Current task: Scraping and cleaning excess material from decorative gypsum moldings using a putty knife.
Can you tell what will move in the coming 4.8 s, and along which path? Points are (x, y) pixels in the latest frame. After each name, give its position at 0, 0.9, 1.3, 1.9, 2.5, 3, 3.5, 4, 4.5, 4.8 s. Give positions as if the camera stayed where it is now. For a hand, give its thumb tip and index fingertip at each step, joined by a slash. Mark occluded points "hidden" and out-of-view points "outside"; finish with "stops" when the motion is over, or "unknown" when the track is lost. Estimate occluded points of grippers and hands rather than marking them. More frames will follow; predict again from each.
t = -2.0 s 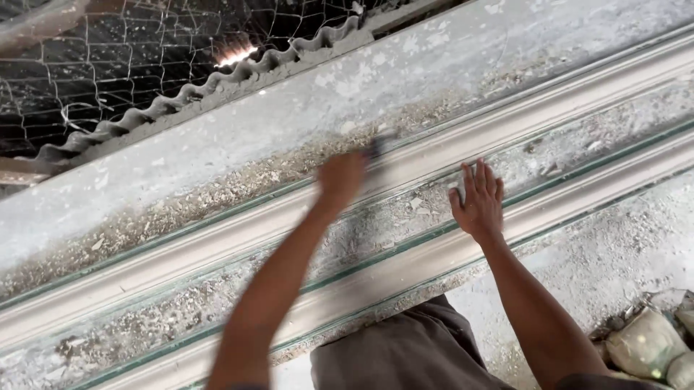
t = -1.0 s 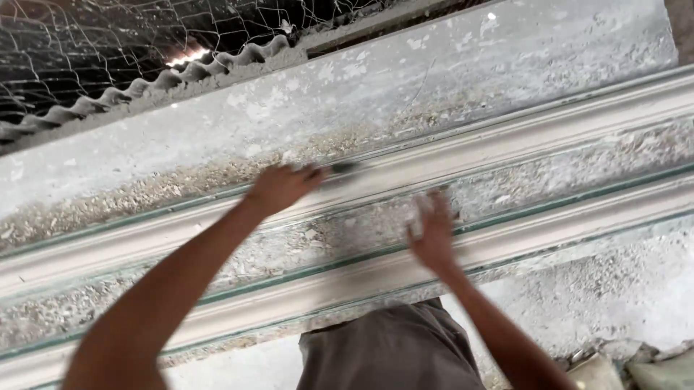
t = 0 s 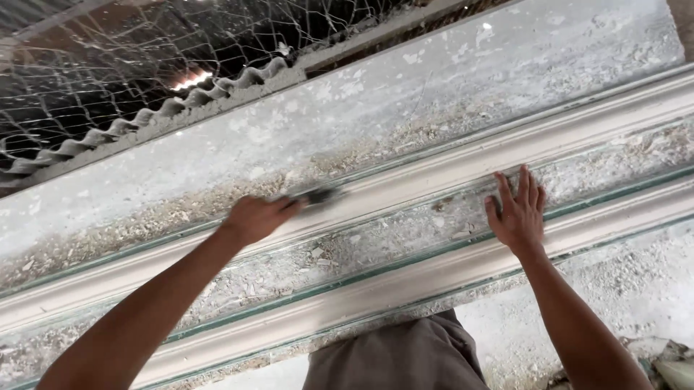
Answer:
putty knife with purple and black handle: (306, 199) (494, 137) (454, 142) (548, 113) (398, 160) (579, 100) (536, 119) (581, 103) (595, 91) (595, 92)
left hand: (281, 214)/(307, 201) (484, 148)/(484, 147) (443, 152)/(448, 147) (539, 119)/(531, 117) (391, 171)/(382, 166) (560, 112)/(575, 92) (530, 135)/(506, 139) (552, 123)/(566, 104) (585, 92)/(568, 101) (592, 99)/(587, 89)
right hand: (491, 198)/(499, 171) (494, 198)/(505, 170) (496, 198)/(501, 173) (495, 202)/(502, 173) (494, 196)/(502, 171) (514, 200)/(520, 174) (688, 135)/outside (681, 133)/outside (689, 137)/outside (688, 135)/outside

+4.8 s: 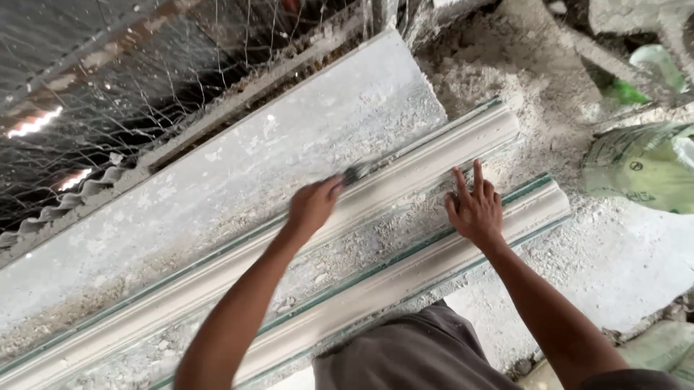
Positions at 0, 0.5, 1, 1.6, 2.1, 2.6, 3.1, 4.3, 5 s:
putty knife with purple and black handle: (345, 180) (353, 173) (347, 174) (387, 149) (452, 120) (456, 118) (459, 114) (369, 168) outside
left hand: (340, 188)/(340, 176) (342, 182)/(345, 171) (342, 183)/(344, 177) (377, 157)/(380, 148) (445, 129)/(445, 127) (451, 121)/(446, 122) (453, 116)/(442, 136) (367, 183)/(367, 168) outside
right hand: (449, 196)/(458, 166) (450, 194)/(458, 165) (452, 196)/(459, 166) (452, 193)/(460, 164) (454, 195)/(462, 165) (452, 196)/(460, 168) (451, 199)/(456, 169) (446, 194)/(452, 166) (258, 334)/(267, 328)

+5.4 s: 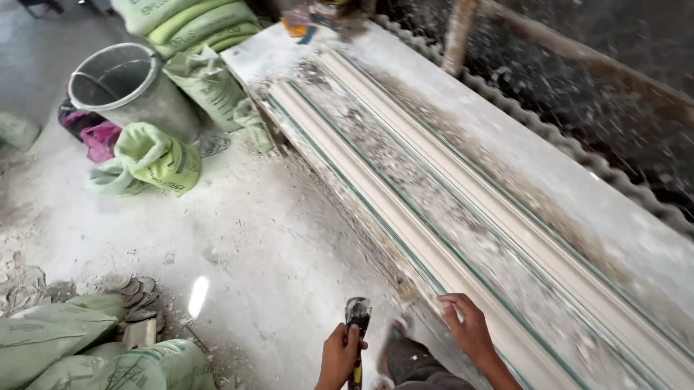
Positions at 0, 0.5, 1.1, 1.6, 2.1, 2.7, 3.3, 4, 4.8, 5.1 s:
putty knife with purple and black handle: (356, 330) (331, 175) (340, 84) (337, 72) (331, 68) (317, 56) (300, 57) (312, 38) (336, 63) (328, 53)
left hand: (359, 325)/(357, 340) (329, 172)/(332, 184) (324, 72)/(331, 64) (327, 72)/(328, 72) (320, 71)/(322, 70) (310, 56)/(312, 52) (299, 64)/(304, 76) (303, 29)/(315, 38) (325, 58)/(336, 62) (318, 46)/(330, 53)
right hand: (446, 303)/(442, 300) (337, 191)/(341, 170) (337, 87)/(343, 84) (336, 74)/(340, 72) (330, 69)/(333, 69) (316, 59)/(319, 55) (288, 66)/(304, 58) (361, 128)/(377, 126) (362, 122)/(377, 121) (362, 119)/(377, 120)

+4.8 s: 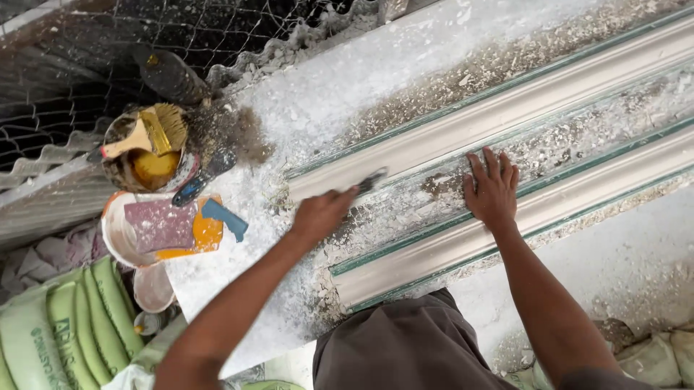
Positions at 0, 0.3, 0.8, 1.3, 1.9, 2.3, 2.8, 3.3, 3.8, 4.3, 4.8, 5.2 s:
putty knife with purple and black handle: (360, 188) (329, 197) (333, 195) (334, 192) (335, 189) (338, 187) (342, 182) (350, 180) (352, 182) (351, 183) (369, 175) (390, 169)
left hand: (345, 206)/(357, 188) (311, 212)/(328, 193) (318, 203)/(327, 189) (320, 202)/(330, 190) (318, 204)/(330, 188) (326, 196)/(332, 189) (330, 196)/(339, 187) (336, 193)/(344, 185) (339, 187)/(346, 179) (338, 195)/(347, 183) (352, 188)/(365, 173) (368, 184)/(381, 166)

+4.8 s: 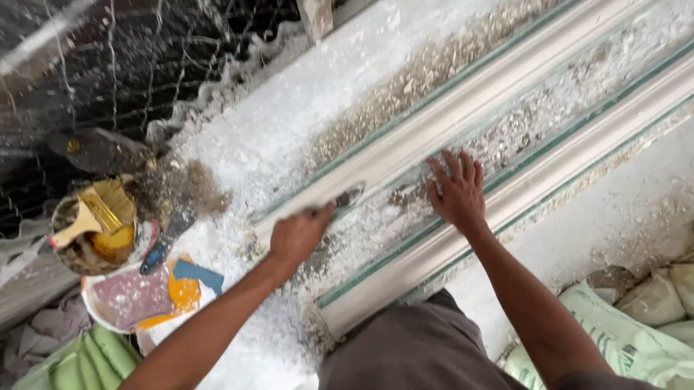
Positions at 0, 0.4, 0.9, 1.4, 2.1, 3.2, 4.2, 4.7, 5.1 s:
putty knife with purple and black handle: (337, 204) (357, 194) (377, 181) (425, 148) (403, 177) (508, 97) (612, 38) (430, 151) (604, 35)
left hand: (322, 221)/(333, 202) (338, 215)/(347, 193) (369, 197)/(375, 181) (422, 160)/(421, 158) (389, 198)/(400, 173) (504, 106)/(504, 100) (599, 54)/(595, 52) (438, 159)/(425, 158) (593, 53)/(585, 54)
right hand: (431, 182)/(431, 159) (431, 179)/(433, 156) (432, 179)/(442, 150) (436, 177)/(445, 150) (576, 110)/(570, 92) (585, 88)/(585, 60) (579, 89)/(588, 61) stops

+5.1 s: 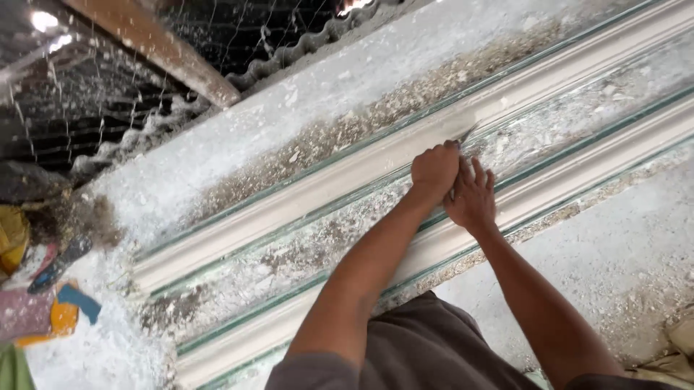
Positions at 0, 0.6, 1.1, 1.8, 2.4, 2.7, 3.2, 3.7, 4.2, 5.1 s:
putty knife with purple and black handle: (457, 144) (422, 155) (432, 150) (442, 146) (448, 143) (575, 84) (558, 83) (541, 93) (632, 54) (622, 68)
left hand: (446, 158)/(444, 157) (424, 159)/(405, 167) (433, 155)/(415, 161) (440, 154)/(428, 155) (450, 150)/(432, 150) (554, 97)/(544, 105) (556, 89)/(542, 95) (542, 97)/(521, 101) (630, 59)/(611, 65) (598, 84)/(617, 63)
right hand: (443, 188)/(452, 160) (450, 187)/(463, 161) (602, 99)/(611, 80) (604, 97)/(614, 75) (604, 95)/(615, 73) (601, 99)/(616, 76) (605, 95)/(616, 74) (615, 90)/(630, 67) (671, 86)/(675, 80) outside

